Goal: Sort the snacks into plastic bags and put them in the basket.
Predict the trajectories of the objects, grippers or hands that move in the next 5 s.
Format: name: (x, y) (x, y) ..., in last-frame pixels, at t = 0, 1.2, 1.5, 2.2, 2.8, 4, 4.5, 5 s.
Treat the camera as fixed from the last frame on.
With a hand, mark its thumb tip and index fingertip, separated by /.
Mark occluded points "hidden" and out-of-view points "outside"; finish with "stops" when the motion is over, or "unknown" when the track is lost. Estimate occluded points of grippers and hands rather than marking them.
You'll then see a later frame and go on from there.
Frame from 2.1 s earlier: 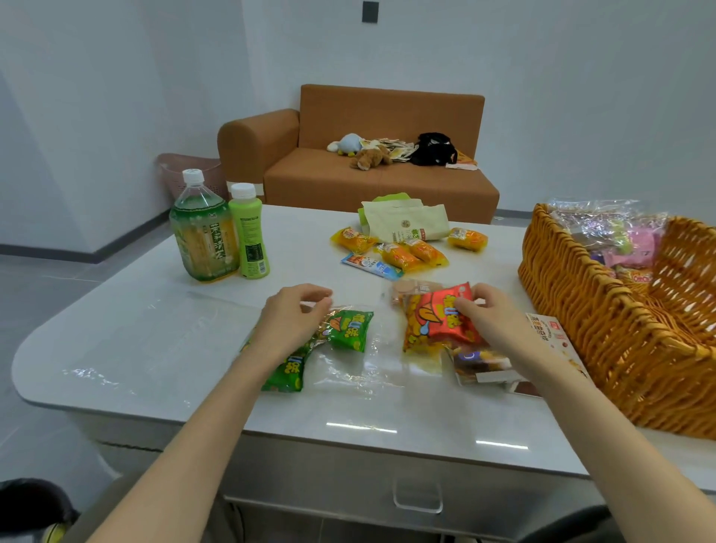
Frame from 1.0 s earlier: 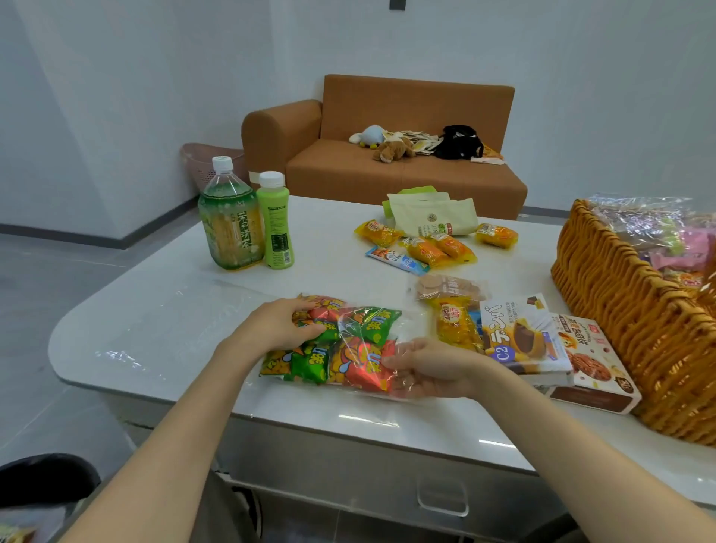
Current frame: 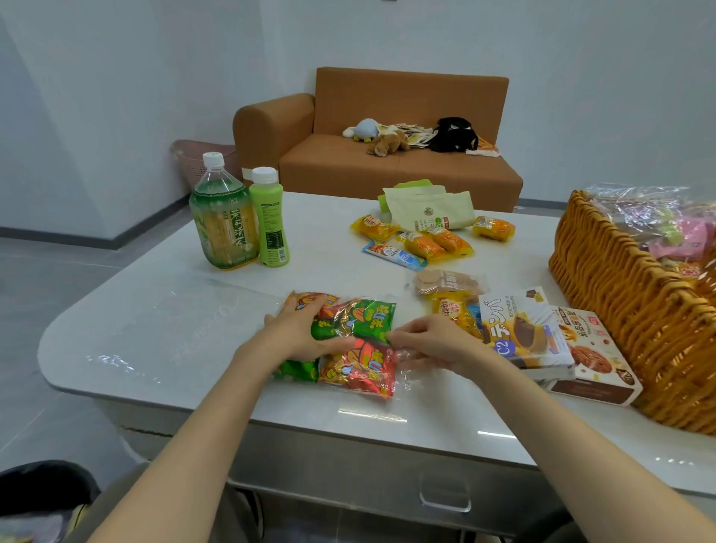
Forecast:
red snack packet: (360, 368) (338, 380) (332, 364) (318, 365) stops
left hand: (356, 343)/(325, 292) (358, 358)/(353, 293) (329, 357)/(351, 324) (324, 422)/(342, 391) (284, 371)/(283, 384) (321, 354)/(279, 378) (301, 368)/(275, 355) (326, 302)/(331, 282)
right hand: (384, 335)/(388, 340) (400, 353)/(396, 349) (391, 361)/(385, 358) (411, 381)/(389, 373) (397, 352)/(403, 359) (401, 374)/(366, 354) (419, 376)/(415, 375) (354, 302)/(340, 287)

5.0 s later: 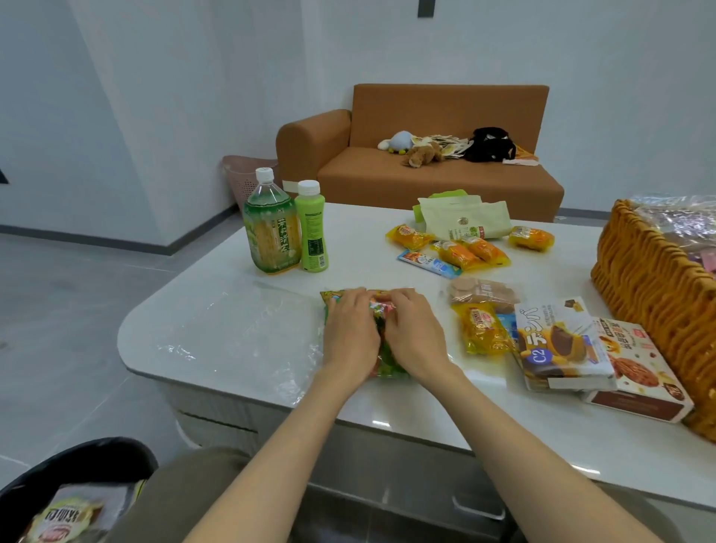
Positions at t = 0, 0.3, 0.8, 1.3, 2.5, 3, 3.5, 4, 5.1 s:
red snack packet: (361, 359) (361, 359) (361, 359) (369, 357) (421, 393) (419, 355) (541, 363) outside outside
clear bag of red and green snacks: (378, 330) (379, 335) (379, 337) (375, 338) (389, 355) (384, 312) (448, 303) (625, 188) (713, 284)
left hand: (365, 305)/(370, 287) (369, 312)/(372, 295) (376, 314)/(369, 294) (348, 319)/(342, 297) (386, 316)/(370, 326) (353, 285)/(341, 278) (414, 300)/(392, 269) (621, 213)/(562, 196) outside/(687, 246)
right hand: (391, 307)/(378, 292) (382, 307)/(377, 296) (388, 314)/(383, 291) (403, 323)/(403, 296) (413, 363)/(416, 330) (411, 324)/(443, 281) (518, 286)/(504, 279) outside outside

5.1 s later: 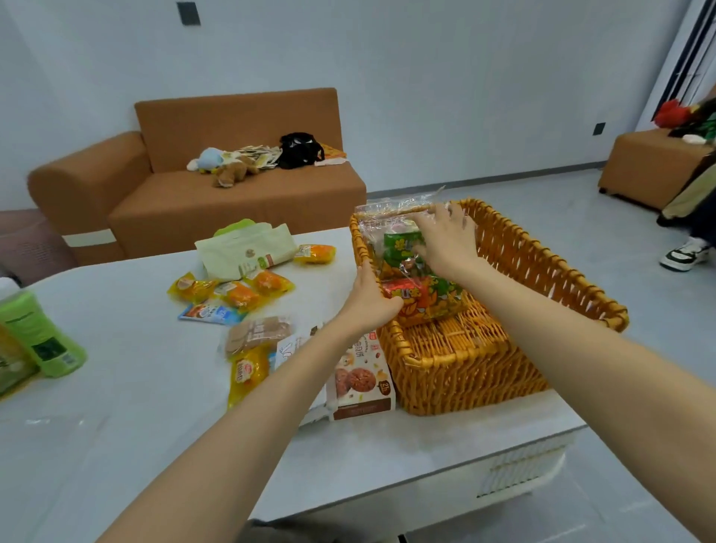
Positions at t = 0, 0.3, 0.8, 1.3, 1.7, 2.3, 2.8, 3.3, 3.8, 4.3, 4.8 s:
clear bag of red and green snacks: (418, 272) (424, 265) (424, 264) (437, 260) stops
white and purple C2 cookie box: (293, 358) (293, 358) (293, 358) (293, 358) (293, 358) (294, 365) (336, 338) (354, 345) stops
yellow wrapped cake: (248, 375) (248, 375) (248, 375) (248, 375) (248, 375) (248, 375) (251, 383) (220, 370) (171, 367) (142, 382) (158, 387)
long blue snack sachet: (233, 396) (233, 396) (233, 396) (233, 396) (233, 396) (233, 396) (233, 396) (227, 386) (198, 406) (160, 431) (160, 431)
clear pack of brown biscuits: (258, 334) (258, 334) (258, 334) (258, 334) (258, 334) (258, 334) (258, 334) (258, 334) (236, 330) (254, 332) (254, 332)
clear plastic bag: (45, 470) (45, 470) (45, 470) (45, 470) (45, 470) (45, 470) (45, 470) (45, 470) (45, 470) (14, 492) (41, 471)
left hand: (411, 295)/(380, 257) (394, 304)/(360, 257) (399, 288)/(366, 258) (266, 311)/(260, 278) (170, 409)/(173, 366) (214, 409)/(214, 373) (249, 382)/(251, 346) (208, 396)/(216, 369) (138, 374)/(144, 343) (50, 482)/(19, 448) (4, 484)/(15, 486)
right hand: (418, 248)/(410, 211) (394, 299)/(387, 246) (414, 300)/(390, 264) (339, 284)/(323, 255) (272, 402)/(283, 357) (259, 417)/(287, 373) (289, 388)/(292, 355) (262, 368)/(261, 336) (220, 346)/(227, 327) (152, 398)/(146, 370) (114, 424)/(110, 416)

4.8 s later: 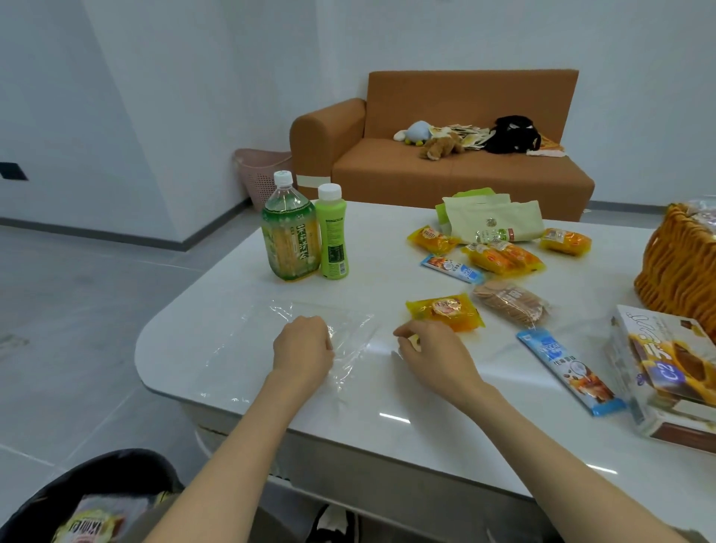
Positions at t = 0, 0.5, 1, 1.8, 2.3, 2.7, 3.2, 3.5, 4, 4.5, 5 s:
clear plastic bag: (293, 349) (353, 331) (407, 258) (435, 336) (448, 325) (484, 286) (494, 338) (486, 327) (475, 342) (453, 328) (407, 302)
left hand: (320, 347)/(325, 353) (378, 304)/(377, 305) (343, 244)/(401, 256) (368, 350)/(373, 328) (388, 357)/(396, 319) (410, 272)/(407, 265) (427, 271)/(439, 277) (441, 276)/(451, 279) (410, 271)/(438, 284) (401, 273)/(397, 275) (335, 254)/(332, 241)
right hand: (401, 336)/(392, 328) (407, 301)/(404, 296) (509, 269)/(511, 270) (543, 364)/(509, 357) (514, 320)/(501, 332) (545, 304)/(496, 287) (494, 316)/(459, 295) (465, 344)/(465, 282) (465, 341)/(455, 323) (461, 339)/(464, 278) (514, 292)/(520, 283)

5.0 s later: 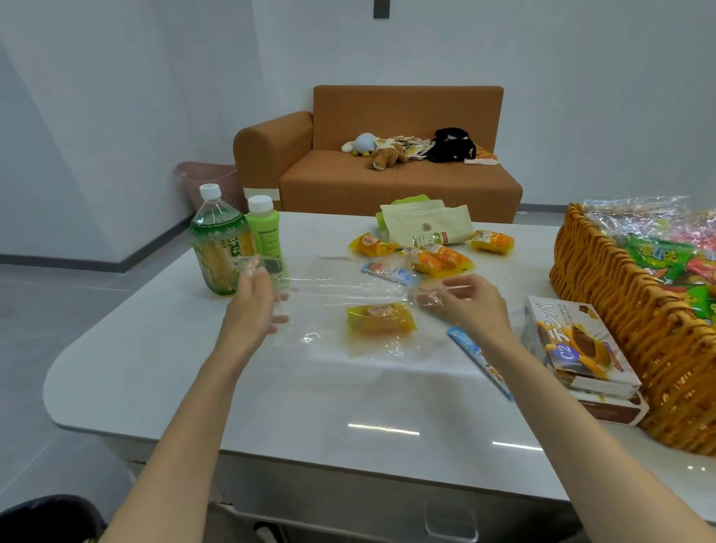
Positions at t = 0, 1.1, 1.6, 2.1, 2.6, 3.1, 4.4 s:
yellow wrapped cake: (380, 319) (416, 294) (393, 325) (342, 363) (319, 380) (326, 376) (344, 323)
clear plastic bag: (341, 308) (320, 324) (334, 333) (360, 357) (357, 360) (366, 352) (377, 314)
yellow-orange wrapped cake: (453, 259) (453, 259) (453, 259) (453, 259) (453, 259) (453, 259) (445, 245)
left hand: (260, 265)/(260, 252) (238, 283)/(242, 286) (265, 289)/(266, 295) (302, 297)/(299, 303) (300, 294)/(302, 288) (307, 296)/(321, 307) (332, 255)/(338, 259)
right hand: (436, 290)/(442, 281) (427, 300)/(421, 272) (406, 334)/(393, 309) (371, 369)/(369, 346) (345, 376)/(341, 369) (349, 368)/(340, 354) (421, 264)/(424, 242)

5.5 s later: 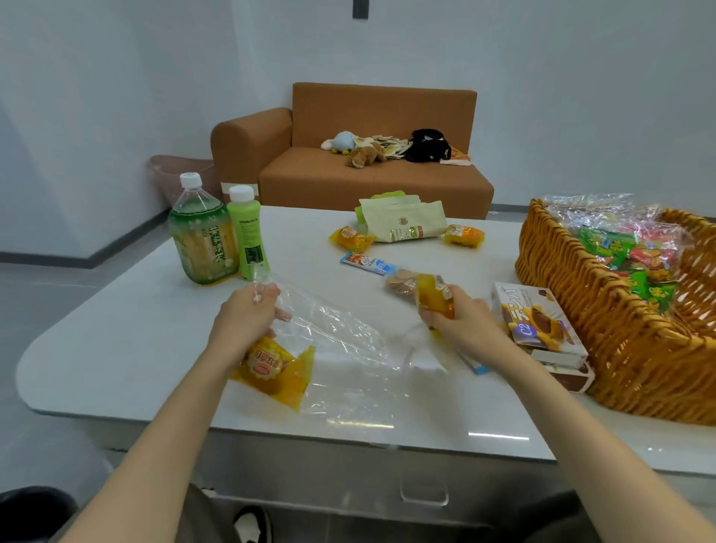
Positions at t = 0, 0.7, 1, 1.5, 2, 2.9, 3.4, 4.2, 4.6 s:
yellow wrapped cake: (274, 369) (238, 361) (250, 362) (276, 364) (300, 381) (301, 403) (299, 404) (310, 397) (303, 397)
clear plastic bag: (327, 353) (297, 330) (308, 333) (325, 341) (352, 359) (348, 370) (349, 366) stops
yellow wrapped cake: (434, 298) (402, 303) (383, 340) (388, 315) (363, 322) (309, 350) (305, 361) (314, 349) (307, 358)
yellow-orange wrapped cake: hidden (442, 349) (440, 360) (439, 360) (441, 350) (443, 334) stops
left hand: (273, 283)/(281, 290) (206, 293)/(222, 295) (222, 300)/(235, 304) (249, 286)/(263, 305) (283, 286)/(297, 299) (313, 292)/(318, 304) (311, 284)/(316, 296) (305, 305)/(309, 316) (306, 303)/(310, 314)
right hand: (422, 307)/(434, 285) (406, 311)/(401, 285) (374, 332)/(383, 313) (394, 310)/(384, 308) (381, 318)/(361, 318) (328, 347)/(320, 337) (317, 361)/(307, 358) (324, 340)/(316, 330) (318, 352)/(309, 347)

